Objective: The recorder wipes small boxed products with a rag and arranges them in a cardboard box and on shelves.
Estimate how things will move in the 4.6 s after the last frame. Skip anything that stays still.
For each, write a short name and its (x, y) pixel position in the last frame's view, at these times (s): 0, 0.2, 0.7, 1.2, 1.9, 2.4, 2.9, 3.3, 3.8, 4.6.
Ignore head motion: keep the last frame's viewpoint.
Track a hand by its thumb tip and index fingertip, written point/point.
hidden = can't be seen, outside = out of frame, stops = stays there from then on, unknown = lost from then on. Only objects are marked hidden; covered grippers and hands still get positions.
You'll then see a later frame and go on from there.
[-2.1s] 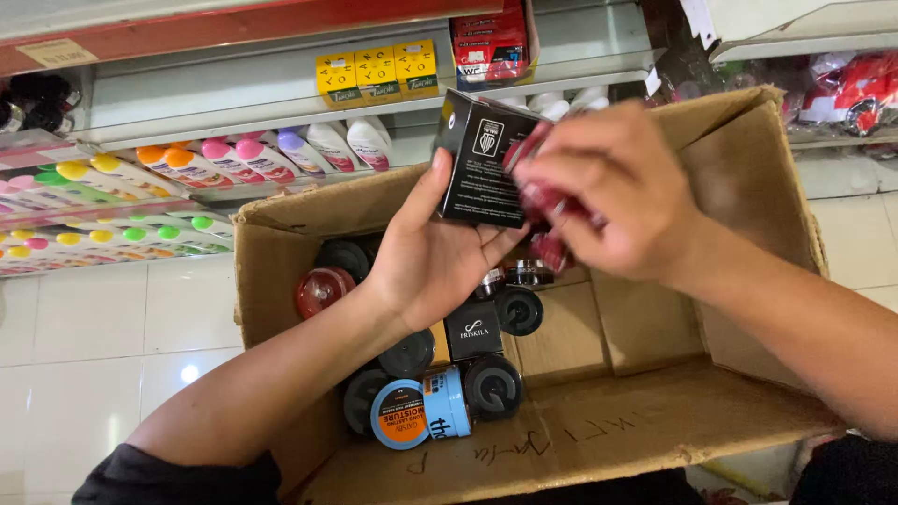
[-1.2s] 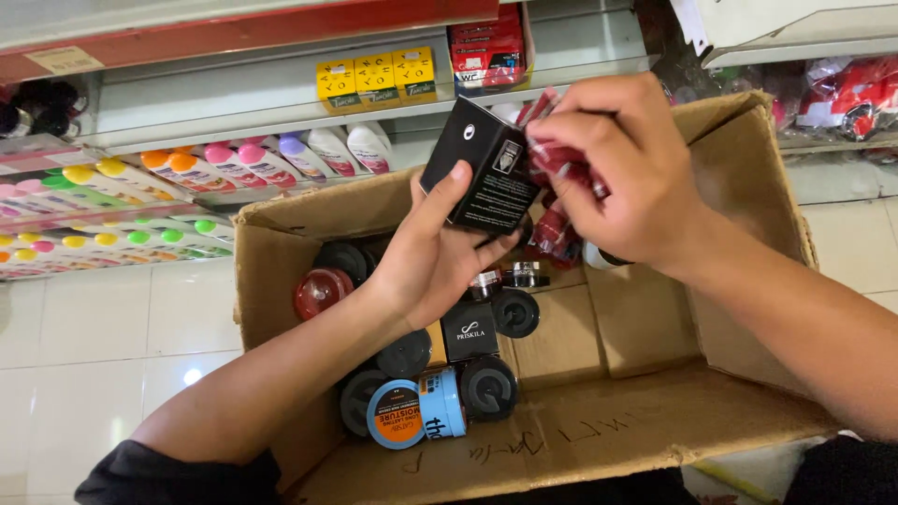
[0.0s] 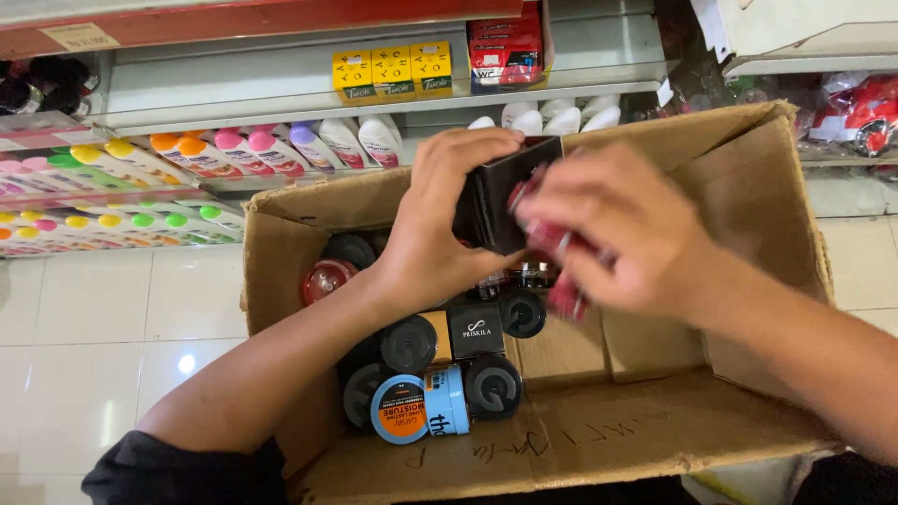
black Priskila product box: (508, 194) (506, 212) (507, 200) (511, 206) (507, 177) (490, 186) (468, 155) (486, 169) (486, 155) (521, 130)
red plaid rag: (558, 245) (559, 231) (529, 254) (559, 215) (590, 236) (563, 224) (540, 211) (532, 212) (572, 198) (652, 339)
left hand: (529, 239)/(507, 146) (532, 258)/(518, 156) (517, 251)/(515, 155) (513, 249)/(517, 155) (513, 216)/(485, 98) (416, 145)/(479, 104) (385, 129)/(499, 119) (433, 146)/(521, 147) (420, 133)/(509, 120) (461, 120)/(472, 77)
right hand: (544, 235)/(532, 207) (549, 221)/(540, 199) (524, 252)/(512, 230) (555, 188)/(562, 159) (582, 185)/(600, 143) (546, 210)/(567, 169) (533, 197)/(535, 185) (531, 208)/(530, 196) (575, 177)/(576, 147) (566, 187)/(565, 113)

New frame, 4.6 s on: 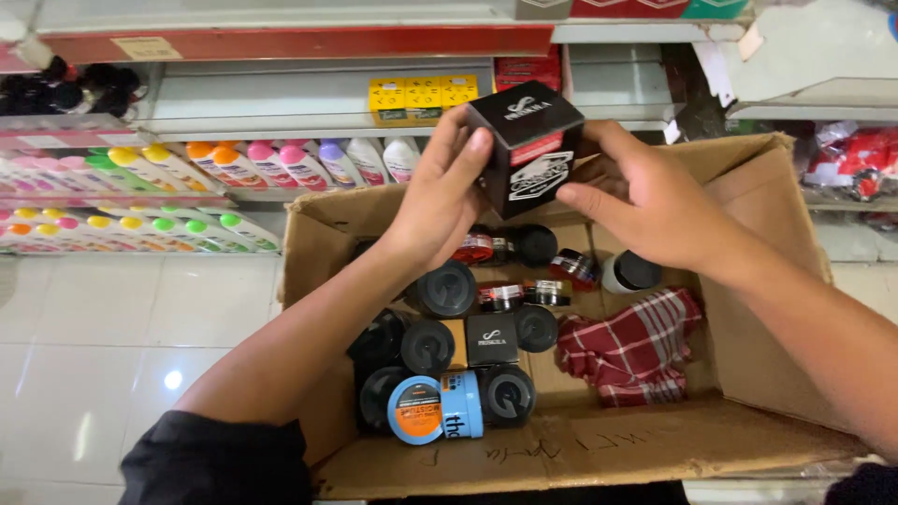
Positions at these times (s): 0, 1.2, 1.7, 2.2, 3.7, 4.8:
black Priskila product box: (528, 147) outside outside outside outside hidden
left hand: (479, 135)/(489, 103) outside outside outside outside (495, 183)/(501, 159)
right hand: (563, 195)/(565, 136) outside outside outside outside (534, 184)/(546, 155)

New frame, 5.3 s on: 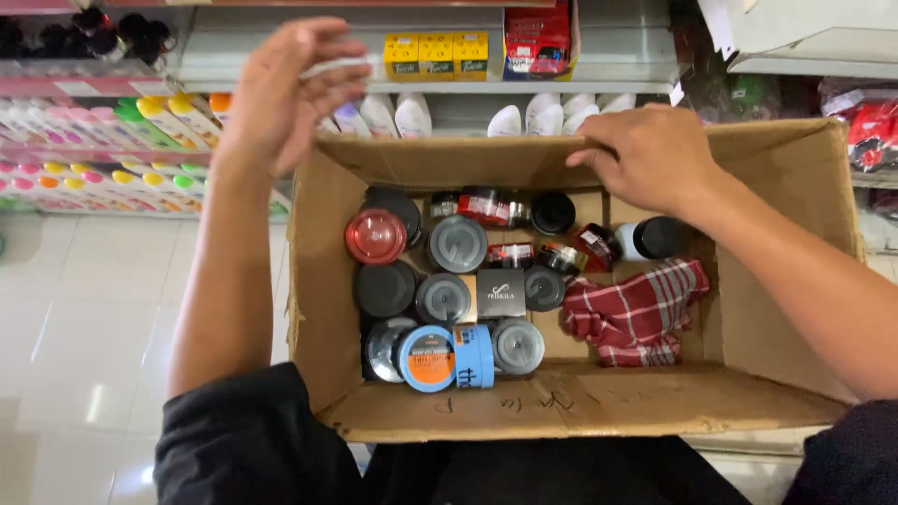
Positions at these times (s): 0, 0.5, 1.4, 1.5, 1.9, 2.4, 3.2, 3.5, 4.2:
black Priskila product box: (501, 293) (501, 293) (501, 293) (501, 293) (501, 293) (501, 293) (501, 293) (501, 293) (480, 254)
open cardboard box: (568, 281) (561, 260) (552, 272) (554, 285) (550, 279) (528, 273) (547, 258) stops
left hand: (306, 32)/(340, 27) (319, 83)/(332, 85) (323, 53)/(332, 51) (302, 61)/(310, 59) (270, 147)/(275, 144) (184, 89)/(205, 88) (478, 261)/(503, 217) (477, 257)/(489, 218) (453, 281)/(461, 262)
right hand: (573, 158)/(588, 141) (568, 119)/(585, 105) (579, 143)/(604, 132) (575, 159)/(599, 150) (554, 160)/(583, 149) (543, 134)/(565, 119) (546, 154)/(550, 125) (531, 233)/(533, 222) (505, 301)/(492, 251)

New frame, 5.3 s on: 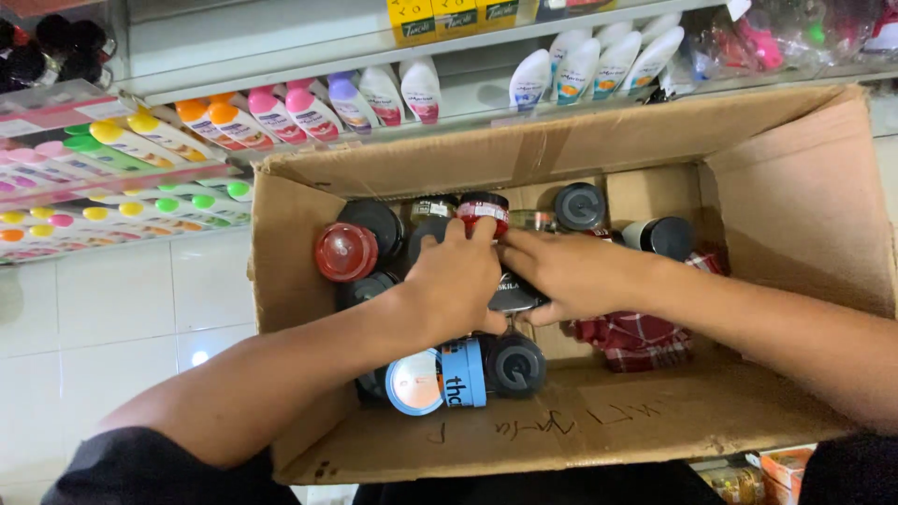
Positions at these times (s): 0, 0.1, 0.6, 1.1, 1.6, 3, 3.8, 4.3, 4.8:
black Priskila product box: (514, 286) (516, 267) (552, 178) (543, 182) (509, 169) (504, 165) (514, 192) (500, 180) (509, 165)
red plaid rag: (638, 332) (638, 332) (638, 332) (638, 332) (637, 314) (546, 209) (585, 206) (572, 186) (567, 193)
left hand: (491, 336)/(474, 263) (495, 317)/(468, 244) (528, 175)/(529, 105) (467, 150)/(520, 102) (405, 95)/(510, 70) (490, 91)/(505, 71) (504, 108)/(534, 106) (488, 120)/(501, 93) (506, 127)/(508, 92)
right hand: (533, 319)/(505, 253) (536, 303)/(511, 234) (589, 176)/(565, 92) (600, 160)/(574, 85) (636, 320)/(644, 276) (548, 229)/(544, 213) (540, 186)/(573, 150) (531, 186)/(555, 157) (537, 150)/(575, 117)

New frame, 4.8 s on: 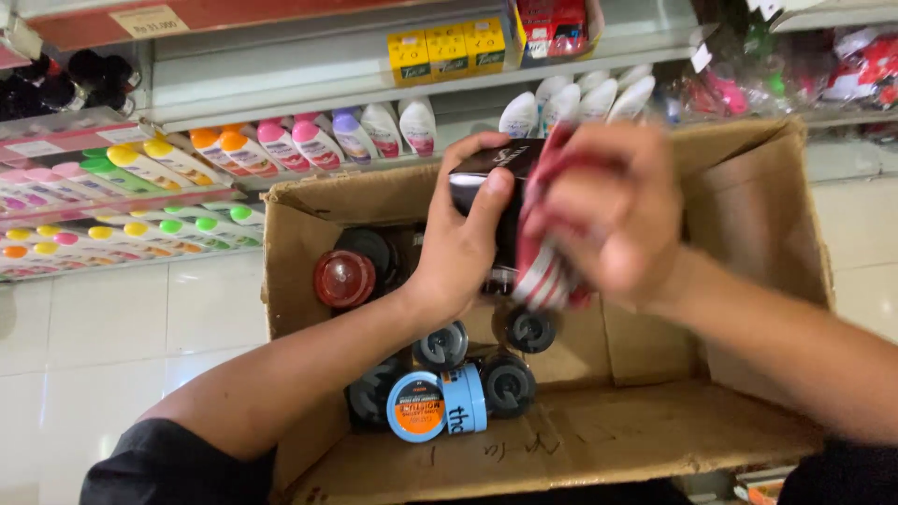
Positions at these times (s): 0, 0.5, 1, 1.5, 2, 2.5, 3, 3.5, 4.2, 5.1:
black Priskila product box: (505, 203) (498, 186) (506, 204) (516, 198) (513, 201) (509, 194) (498, 195) (509, 202) (515, 193) (507, 204)
red plaid rag: (551, 231) (535, 255) (581, 221) (619, 186) (588, 217) (578, 240) (576, 280) (564, 273) (598, 243) (618, 252)
left hand: (503, 174)/(505, 144) (491, 174)/(484, 141) (475, 183)/(487, 135) (462, 148)/(522, 152) (466, 145)/(524, 121) (458, 144)/(521, 122) (466, 153)/(488, 113) (486, 157)/(522, 131) (451, 143)/(523, 133) (484, 147)/(526, 132)
right hand: (529, 194)/(558, 172) (505, 254)/(522, 239) (539, 218)/(568, 198) (576, 173)/(617, 144) (564, 160)/(603, 129) (556, 182)/(590, 155) (546, 246)/(579, 224) (528, 272)/(549, 261) (570, 206)/(608, 167) (581, 195)/(603, 149)

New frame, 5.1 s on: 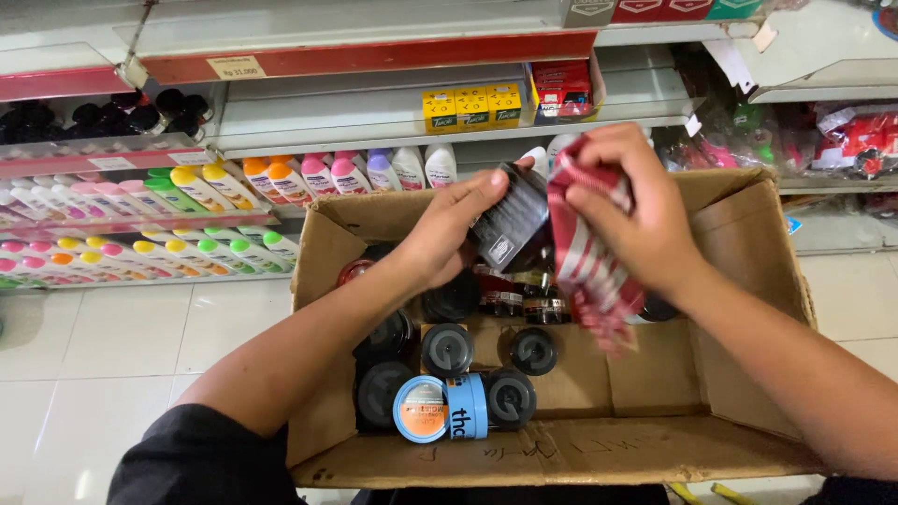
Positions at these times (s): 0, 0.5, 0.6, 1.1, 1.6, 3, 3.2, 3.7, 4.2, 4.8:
black Priskila product box: (508, 220) (505, 239) (502, 236) (499, 236) (500, 206) (533, 217) (502, 203) (498, 178) (495, 157) (523, 140)
red plaid rag: (589, 245) (584, 256) (574, 258) (584, 277) (573, 250) (602, 245) (556, 237) (564, 181) (587, 166) (585, 372)
left hand: (491, 170)/(527, 163) (514, 204)/(536, 190) (512, 201)/(529, 184) (507, 194)/(528, 188) (478, 155)/(521, 143) (486, 159)/(538, 148) (473, 163)/(507, 152) (464, 154)/(526, 163) (464, 154)/(516, 153) (516, 169)/(473, 107)
right hand: (564, 205)/(580, 169) (548, 203)/(557, 182) (544, 206)/(551, 185) (544, 225)/(552, 204) (543, 229)/(557, 199) (614, 174)/(617, 151) (535, 250)/(575, 179) (544, 195)/(567, 151) (569, 183)/(571, 143) (592, 186)/(573, 147)

